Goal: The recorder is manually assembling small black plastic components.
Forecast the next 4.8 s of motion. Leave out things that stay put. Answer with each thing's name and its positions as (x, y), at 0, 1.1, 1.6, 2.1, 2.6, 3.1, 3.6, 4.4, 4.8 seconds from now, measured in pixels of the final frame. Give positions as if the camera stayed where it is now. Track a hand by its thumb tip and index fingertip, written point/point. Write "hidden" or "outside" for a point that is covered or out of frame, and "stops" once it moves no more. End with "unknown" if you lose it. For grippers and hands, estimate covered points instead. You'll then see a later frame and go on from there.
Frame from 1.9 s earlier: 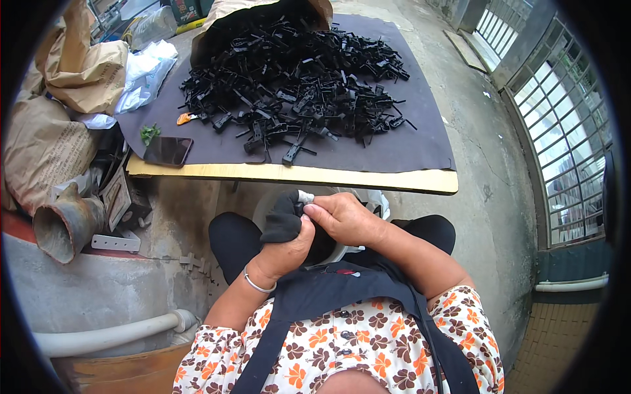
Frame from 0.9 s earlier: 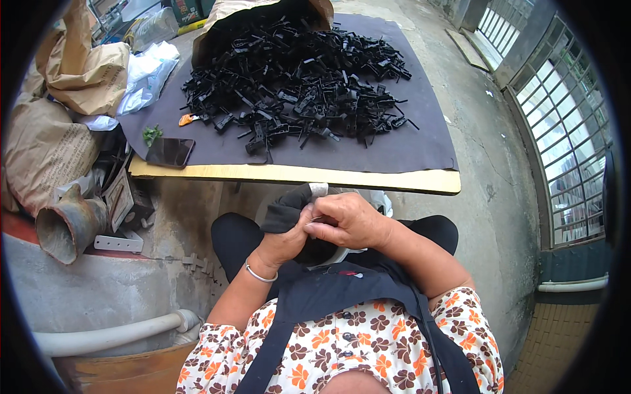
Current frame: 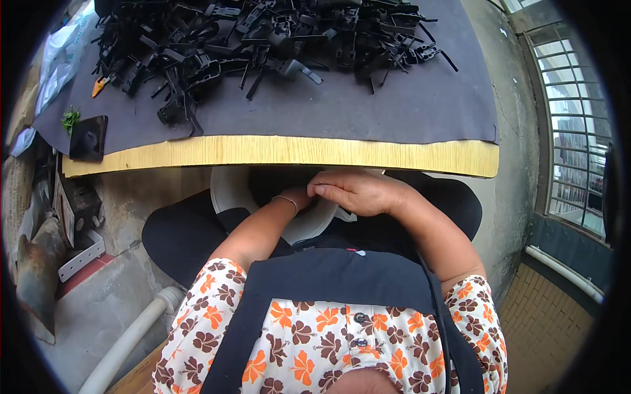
black plastic clip: hidden hidden hidden (258, 202) (268, 204) (221, 192) (258, 208) (256, 203) hidden
black plastic clip: (294, 69) (294, 69) (294, 69) (294, 69) (294, 69) (294, 69) (294, 69) (294, 69) (283, 56)
left hand: (318, 195)/(316, 196) (297, 173)/(293, 180) (258, 172)/(266, 165) (267, 199)/(264, 161) (269, 198)/(272, 164) (236, 187)/(233, 146) (263, 201)/(265, 173) (267, 203)/(268, 181) (277, 194)/(272, 160)
right hand: (316, 191)/(312, 194) (282, 200)/(284, 187) (266, 204)/(273, 192) (272, 188)/(274, 177) (270, 184)/(274, 185) (280, 193)/(271, 182) (273, 197)/(283, 189) (263, 192)/(277, 193) (287, 72)/(291, 48)

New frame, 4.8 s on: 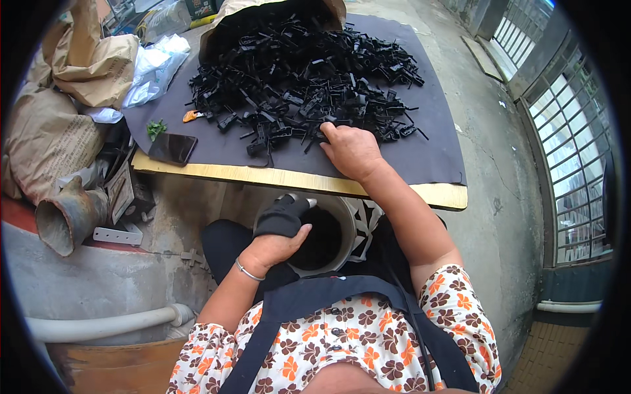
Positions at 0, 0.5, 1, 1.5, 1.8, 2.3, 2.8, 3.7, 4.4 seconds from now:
black plastic clip: (323, 135) (308, 203) (312, 199) (310, 193) (305, 190) (289, 184) (304, 196) hidden hidden
black plastic clip: hidden hidden hidden hidden hidden (316, 134) (316, 134) (313, 146) (310, 187)
left hand: (308, 225)/(308, 202) (301, 189)/(319, 190) (319, 210)/(322, 190) (314, 202)/(314, 185) (315, 196)/(314, 180) (293, 190)/(295, 170) (306, 207)/(314, 197) (296, 199)/(293, 185) (310, 197)/(314, 172)
right hand: (325, 145)/(329, 131) (329, 201)/(314, 188) (308, 194)/(321, 193) (312, 195)/(323, 201) (313, 192)/(315, 197) (323, 200)/(320, 195) (315, 199)/(319, 194) (320, 168)/(329, 168) (314, 190)/(323, 194)

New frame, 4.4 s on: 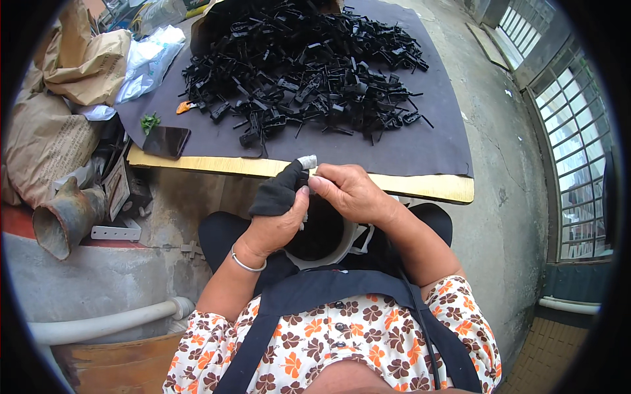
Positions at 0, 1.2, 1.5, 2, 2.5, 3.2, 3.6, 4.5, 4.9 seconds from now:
black plastic clip: (333, 116) (333, 116) (333, 116) (333, 122) (296, 171) (308, 179) (289, 173) (297, 187) hidden
left hand: (306, 189)/(309, 162) (303, 193)/(307, 176) (302, 191)/(305, 176) (298, 199)/(299, 185) (293, 171)/(303, 154) (308, 189)/(311, 164) (301, 184)/(299, 160) (301, 195)/(301, 176) (303, 204)/(302, 182)
right hand: (309, 182)/(320, 186) (311, 187)/(320, 183) (301, 184)/(313, 192) (337, 140)/(343, 133) (309, 196)/(323, 187) (311, 181)/(320, 187) (313, 189)/(316, 186) (304, 187)/(312, 192) (334, 140)/(338, 134)

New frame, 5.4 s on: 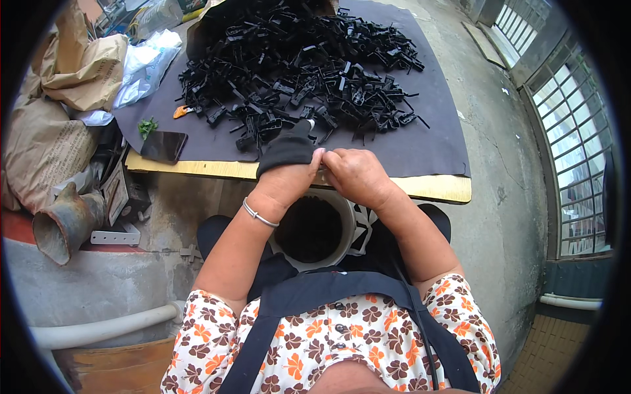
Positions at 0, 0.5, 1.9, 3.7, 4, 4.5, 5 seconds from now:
black plastic clip: (317, 150) (308, 164) (303, 177) hidden hidden hidden hidden
black plastic clip: hidden hidden hidden (312, 135) (306, 152) (298, 147) (315, 173)
left hand: (317, 149)/(308, 134) (315, 172)/(318, 152) (303, 184)/(311, 168) (302, 158)/(297, 140) (303, 158)/(300, 135) (301, 158)/(304, 147) (315, 183)/(319, 158)
right hand: (326, 168)/(329, 162) (316, 167)/(326, 170) (321, 193)/(325, 190) (319, 145)/(325, 133) (313, 160)/(317, 151) (308, 187)/(307, 170) (312, 180)/(325, 181)

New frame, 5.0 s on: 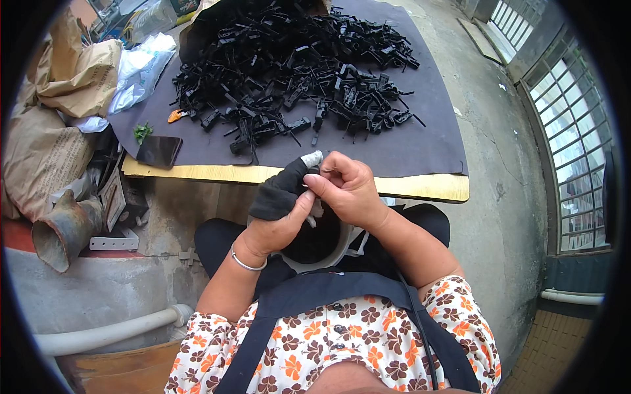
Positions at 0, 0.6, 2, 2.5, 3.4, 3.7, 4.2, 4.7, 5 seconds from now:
black plastic clip: (310, 175) (305, 175) (293, 194) (293, 194) hidden hidden hidden hidden hidden
black plastic clip: hidden hidden (312, 171) (312, 171) (301, 174) (309, 183) (305, 181) (297, 183) (287, 171)
left hand: (310, 186)/(313, 159) (306, 186)/(307, 159) (299, 201)/(303, 187) (298, 205)/(301, 188) (300, 187)/(295, 160) (306, 195)/(310, 174) (305, 191)/(303, 173) (301, 185)/(299, 169) (289, 180)/(290, 159)
right hand: (306, 183)/(319, 183) (307, 178)/(318, 185) (300, 193)/(304, 201) (301, 198)/(310, 206) (319, 197)/(321, 195) (308, 195)/(322, 184) (311, 185)/(322, 188) (305, 180)/(312, 190) (313, 196)/(310, 184)

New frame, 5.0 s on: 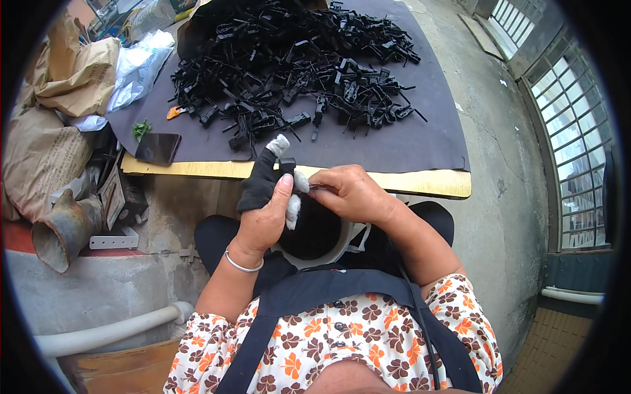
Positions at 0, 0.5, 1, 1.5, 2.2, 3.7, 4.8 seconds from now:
black plastic clip: (287, 166) (300, 184) (297, 182) hidden hidden hidden hidden
black plastic clip: hidden hidden (356, 118) (355, 119) (336, 145) (329, 162) (318, 180)
bunch of black plastic clips: (251, 126) (251, 126) (251, 126) (251, 126) (285, 119) (296, 113) (296, 113)
left hand: (289, 176)/(290, 155) (300, 196)/(304, 173) (302, 192)/(303, 172) (297, 209)/(298, 194) (277, 130)/(272, 106) (330, 174)/(327, 157) (326, 187)/(327, 167)
right hand: (313, 192)/(310, 180) (305, 193)/(316, 196) (302, 186)/(308, 197) (358, 123)/(368, 117) (342, 130)/(349, 123) (338, 144)/(341, 142) (318, 171)/(328, 171)

